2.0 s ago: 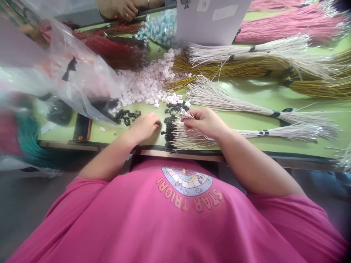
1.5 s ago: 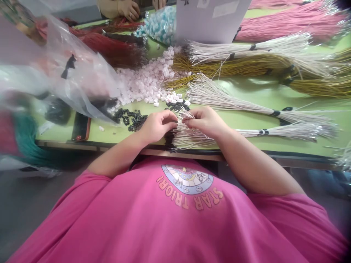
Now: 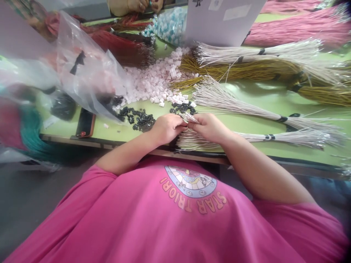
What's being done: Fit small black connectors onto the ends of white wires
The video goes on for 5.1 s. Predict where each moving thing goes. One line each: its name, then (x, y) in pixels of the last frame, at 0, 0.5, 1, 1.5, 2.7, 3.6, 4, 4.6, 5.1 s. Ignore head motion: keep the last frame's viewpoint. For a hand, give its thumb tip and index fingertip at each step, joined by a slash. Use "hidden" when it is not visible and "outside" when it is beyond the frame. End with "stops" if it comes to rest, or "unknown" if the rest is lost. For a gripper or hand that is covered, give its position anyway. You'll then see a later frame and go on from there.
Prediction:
left hand: (187, 128)/(186, 127) (155, 117)/(156, 116) (168, 116)/(170, 116) (180, 122)/(182, 119) (161, 119)/(164, 115) (172, 122)/(176, 121) (184, 115)/(183, 115) (182, 121)/(181, 118) (181, 121)/(180, 118)
right hand: (188, 124)/(192, 130) (191, 125)/(190, 126) (192, 123)/(196, 127) (191, 124)/(191, 126) (189, 122)/(188, 120) (190, 122)/(194, 126) (189, 121)/(195, 127) (190, 119)/(197, 125) (190, 119)/(199, 125)

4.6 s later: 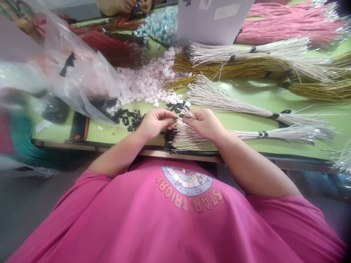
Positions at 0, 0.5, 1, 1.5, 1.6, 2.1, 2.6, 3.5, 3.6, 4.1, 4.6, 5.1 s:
left hand: (176, 121)/(175, 118) (176, 121)/(175, 118) (174, 125)/(176, 123) (141, 112)/(142, 112) (142, 112)/(142, 111) (147, 108)/(149, 108) (176, 122)/(176, 119) (179, 125)/(180, 123) (180, 125)/(181, 123) (140, 112)/(143, 110) (151, 116)/(152, 112) (176, 123)/(175, 120)
right hand: (184, 119)/(192, 125) (184, 119)/(193, 124) (183, 122)/(186, 126) (184, 121)/(187, 126) (185, 121)/(190, 125) (185, 122)/(189, 127) (185, 123)/(186, 127) (183, 123)/(190, 128) (182, 123)/(189, 128) (183, 120)/(184, 124) (186, 123)/(189, 127) (185, 122)/(188, 126)

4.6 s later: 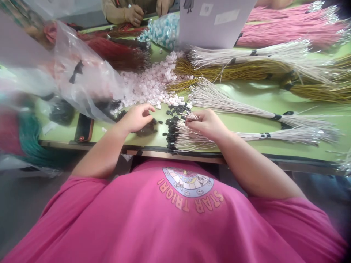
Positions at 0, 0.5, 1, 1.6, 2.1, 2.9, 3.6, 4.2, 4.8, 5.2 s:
left hand: (153, 118)/(154, 114) (178, 124)/(177, 122) (178, 124)/(179, 121) (180, 127)/(180, 124) (180, 128)/(181, 126) (149, 114)/(149, 113) (177, 122)/(179, 121) (180, 126)/(183, 124) (172, 128)/(176, 125) (151, 117)/(154, 118)

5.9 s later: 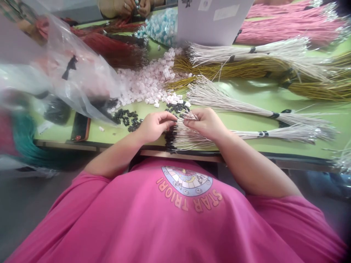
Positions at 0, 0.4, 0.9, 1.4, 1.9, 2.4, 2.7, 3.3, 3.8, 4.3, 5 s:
left hand: (174, 123)/(176, 121) (176, 125)/(178, 123) (153, 114)/(155, 113) (157, 114)/(156, 115) (176, 124)/(176, 119) (177, 121)/(175, 118) (178, 124)/(177, 123) (174, 126)/(175, 125) (147, 119)/(149, 120) (174, 119)/(173, 120) (177, 122)/(176, 119)

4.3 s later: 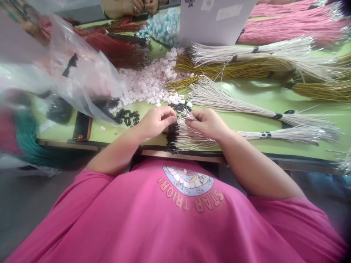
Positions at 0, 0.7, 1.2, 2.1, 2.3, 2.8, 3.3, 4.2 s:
left hand: (176, 119)/(175, 120) (179, 122)/(178, 119) (180, 125)/(180, 122) (145, 118)/(147, 117) (146, 119)/(146, 121) (180, 125)/(180, 123) (178, 124)/(178, 122) (182, 125)/(182, 123)

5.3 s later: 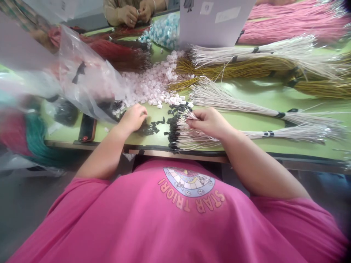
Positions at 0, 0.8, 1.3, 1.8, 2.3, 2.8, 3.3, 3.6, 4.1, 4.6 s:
left hand: (147, 116)/(147, 116) (180, 122)/(180, 120) (180, 125)/(183, 122) (158, 118)/(161, 114) (150, 115)/(152, 116) (181, 117)/(179, 120) (181, 125)/(182, 124) (183, 125)/(183, 125) (172, 123)/(173, 120) (148, 115)/(148, 117)

